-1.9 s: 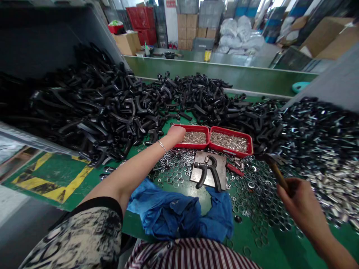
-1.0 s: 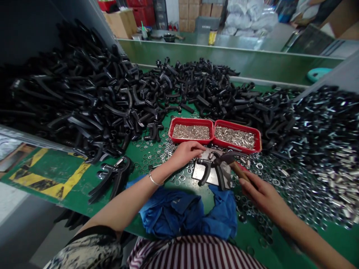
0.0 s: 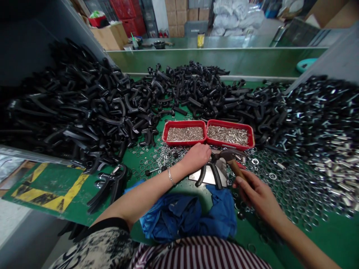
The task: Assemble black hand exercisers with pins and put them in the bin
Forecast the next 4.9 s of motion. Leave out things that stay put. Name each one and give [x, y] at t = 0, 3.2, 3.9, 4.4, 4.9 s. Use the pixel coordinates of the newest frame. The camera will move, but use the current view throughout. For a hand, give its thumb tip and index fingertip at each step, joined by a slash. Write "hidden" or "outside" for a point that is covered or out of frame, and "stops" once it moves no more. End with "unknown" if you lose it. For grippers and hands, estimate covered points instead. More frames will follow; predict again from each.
hammer with wooden handle: [242, 180] [275, 204] stops
assembled black hand exerciser: [209, 166] [101, 186] [97, 185] stops
black T-shaped exerciser handle: hidden hidden [151, 132] [105, 149] [152, 153]
left hand: [209, 153]/[207, 154] [93, 175]/[85, 185] [155, 127]/[150, 127] [125, 148]/[127, 141] [152, 152]/[156, 150]
right hand: [237, 178]/[234, 168] [114, 215]/[112, 200] [290, 187]/[282, 178] unknown

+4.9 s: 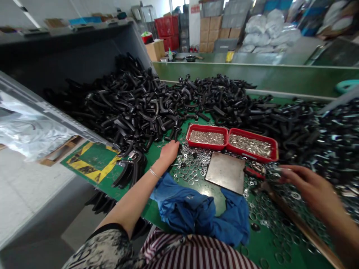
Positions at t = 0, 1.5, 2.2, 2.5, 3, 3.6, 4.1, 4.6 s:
black T-shaped exerciser handle: [175, 149] [225, 162] [227, 161] [224, 157] [228, 161] [233, 172] [226, 164] [228, 169]
silver metal spring sleeve: [276, 173] [241, 166] [245, 161] [244, 161] [245, 162] [243, 162] [230, 147] [227, 156]
left hand: [175, 148]/[178, 147] [240, 165]/[239, 165] [229, 165]/[229, 156] [227, 161]/[225, 152] [230, 165]/[229, 157] [246, 172]/[246, 173] [231, 152]/[232, 155] [235, 158]/[240, 164]
right hand: [282, 170]/[279, 171] [245, 162]/[243, 167] [242, 160]/[245, 160] [242, 163]/[245, 161] [242, 161]/[245, 161] [242, 161]/[243, 162] [248, 181]/[248, 182] [254, 173]/[255, 175]

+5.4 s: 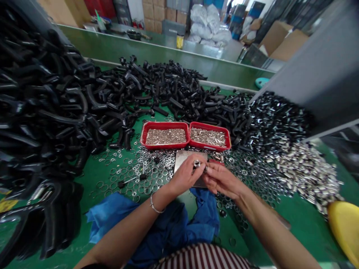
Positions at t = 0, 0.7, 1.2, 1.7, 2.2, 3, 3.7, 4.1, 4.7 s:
black T-shaped exerciser handle: [196, 167] [194, 169] [194, 169] [195, 171] [195, 173] [191, 161] [193, 164] [192, 162] [189, 164]
silver metal spring sleeve: [197, 164] [187, 152] [188, 153] [189, 155] [193, 156] [192, 155] [194, 157] hidden hidden
adjusting screw with black knob: hidden hidden hidden [211, 159] [207, 167] [199, 167] [199, 169] hidden hidden
left hand: [204, 166]/[205, 164] [197, 153]/[198, 157] [197, 154]/[198, 158] [198, 154]/[199, 157] [201, 157]/[202, 161] [198, 156]/[199, 157] [199, 158]/[199, 160] [194, 151]/[194, 153] [197, 164]/[196, 164]
right hand: [205, 169]/[202, 172] [259, 153]/[254, 149] [257, 158]/[255, 157] [210, 161]/[213, 153] [210, 174]/[207, 167] [200, 170]/[199, 178] [200, 172]/[197, 187] [198, 184]/[197, 187] [201, 204]/[197, 206]

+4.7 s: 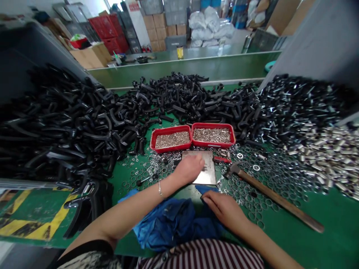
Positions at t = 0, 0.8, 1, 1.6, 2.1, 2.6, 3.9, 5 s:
hammer with wooden handle: [268, 193] [258, 185] [261, 186] [256, 180] [232, 175] [242, 179] [241, 183] [241, 183]
black T-shaped exerciser handle: [194, 164] [194, 167] [194, 167] [195, 166] [194, 166] [196, 165] [208, 178] [206, 181]
silver metal spring sleeve: hidden [205, 161] [205, 161] [205, 161] [204, 161] [205, 161] [215, 165] [211, 167]
left hand: [199, 162]/[199, 163] [201, 135]/[202, 137] [201, 134]/[202, 137] [195, 157]/[195, 158] [238, 197]/[236, 193] [196, 158]/[195, 158] [213, 188]/[204, 163] [153, 96]/[149, 93]
right hand: [205, 199]/[203, 202] [255, 190]/[256, 185] [256, 189]/[257, 185] [250, 183]/[253, 178] [222, 169]/[224, 163] [233, 177]/[233, 178] [210, 171]/[203, 172] [207, 168]/[208, 174]

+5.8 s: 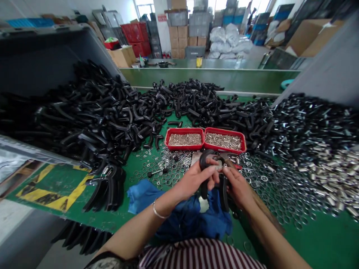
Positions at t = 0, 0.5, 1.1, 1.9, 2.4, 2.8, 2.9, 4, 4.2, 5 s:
hammer with wooden handle: [257, 200] [257, 200] [257, 200] [257, 200] [257, 200] [257, 200] [257, 200] [257, 200] [257, 200] [243, 174]
black T-shaped exerciser handle: [223, 187] [225, 174] [219, 174] [213, 181] [202, 170] [202, 170] [202, 170] [208, 174] [208, 174] [209, 177]
black hooked exerciser handle: [204, 170] [210, 163] [214, 166] [207, 182] [205, 176] [205, 176] [205, 176] [205, 178] [205, 177] [206, 171]
left hand: [214, 167]/[219, 165] [216, 152]/[220, 158] [216, 155]/[217, 158] [216, 186]/[207, 170] [215, 138]/[214, 139] [215, 137]/[214, 139] [216, 136]/[214, 138] [208, 166]/[206, 167] [207, 165]/[204, 166] [207, 179]/[210, 170]
right hand: [225, 168]/[219, 172] [226, 156]/[228, 162] [221, 156]/[224, 164] [210, 172]/[210, 173] [221, 140]/[223, 141] [219, 138]/[220, 139] [220, 136]/[220, 136] [216, 162]/[216, 163] [215, 161]/[217, 162] [230, 168]/[234, 166]

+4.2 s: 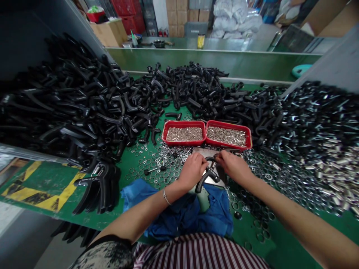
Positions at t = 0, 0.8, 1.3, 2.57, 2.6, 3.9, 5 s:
hammer with wooden handle: [254, 197] [250, 174] [259, 184] [259, 215] stops
black T-shaped exerciser handle: [210, 172] [210, 176] [210, 176] [203, 172] [203, 172] [201, 171] [201, 170]
black hooked exerciser handle: [205, 174] [207, 168] [206, 168] [214, 169] stops
small red-handled tool: hidden hidden hidden [236, 163] [236, 163] [220, 151] [223, 151]
left hand: [209, 163]/[206, 164] [209, 179]/[213, 169] [208, 179]/[211, 169] [204, 168]/[201, 161] [205, 169]/[201, 161] [205, 167]/[202, 159] [207, 170]/[203, 159]
right hand: [218, 159]/[220, 160] [234, 167]/[238, 164] [244, 173]/[240, 159] [246, 176]/[245, 168] [244, 172]/[242, 166] [217, 149]/[219, 148] [217, 152]/[220, 152]

